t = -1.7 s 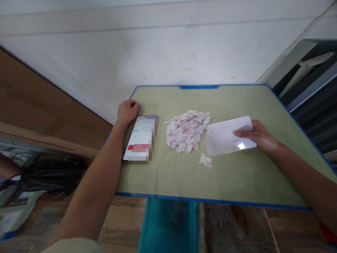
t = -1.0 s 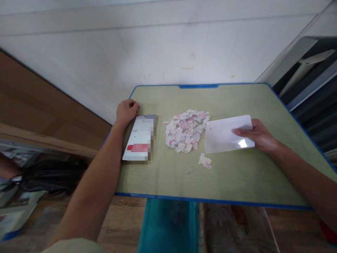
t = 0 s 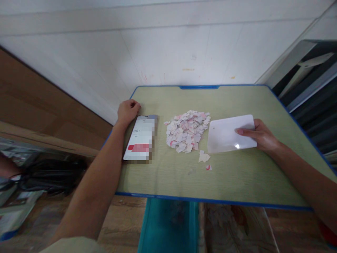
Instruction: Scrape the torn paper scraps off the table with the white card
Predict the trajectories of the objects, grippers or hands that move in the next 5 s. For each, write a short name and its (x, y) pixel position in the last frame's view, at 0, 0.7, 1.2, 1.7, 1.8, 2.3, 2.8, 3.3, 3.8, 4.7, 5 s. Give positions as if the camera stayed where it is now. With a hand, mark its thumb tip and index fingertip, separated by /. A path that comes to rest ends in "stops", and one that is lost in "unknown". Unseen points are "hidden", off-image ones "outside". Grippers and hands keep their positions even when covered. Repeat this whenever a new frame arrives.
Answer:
white card: (232, 134) (232, 145) (226, 144) (224, 146) (222, 148) (231, 143) (234, 136) (233, 141) (231, 137) (235, 145) (229, 142)
paper scrap with red mark: (209, 167) (210, 169) (217, 178) stops
right hand: (233, 131)/(237, 131) (234, 144)/(234, 140) (228, 143)/(228, 141) (226, 145)/(226, 142) (226, 146)/(225, 143) (233, 140)/(232, 137) (236, 134)/(237, 132) (234, 137)/(235, 134) (235, 136)/(235, 134) (237, 141)/(236, 138) (232, 141)/(231, 137)

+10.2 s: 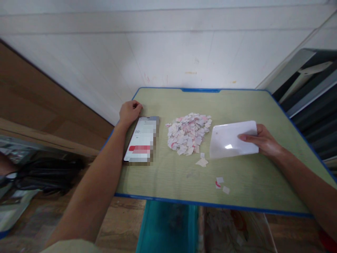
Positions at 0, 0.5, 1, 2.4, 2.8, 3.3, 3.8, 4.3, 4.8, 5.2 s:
white card: (234, 140) (231, 142) (234, 139) (232, 147) (232, 146) (229, 143) (232, 152) (234, 163) (239, 170) (240, 171)
small clump of torn paper scraps: (202, 161) (202, 161) (202, 161) (209, 168) (209, 168) (208, 169) (216, 182) (229, 197) (239, 207) (238, 213)
right hand: (236, 139)/(238, 138) (232, 141)/(234, 141) (234, 138)/(240, 139) (234, 145)/(234, 142) (233, 145)/(233, 143) (230, 142)/(232, 142) (234, 149)/(233, 146) (237, 157)/(236, 156) (244, 162)/(241, 158) (244, 164)/(245, 160)

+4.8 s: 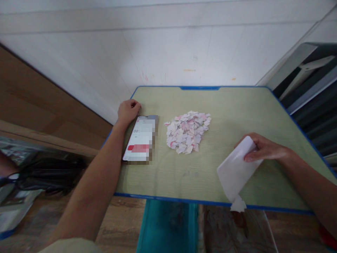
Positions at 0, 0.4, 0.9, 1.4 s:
white card: (239, 168) (240, 169) (239, 156) hidden
right hand: (243, 160)/(240, 156) (243, 162)/(245, 158) (242, 149)/(241, 148) unknown

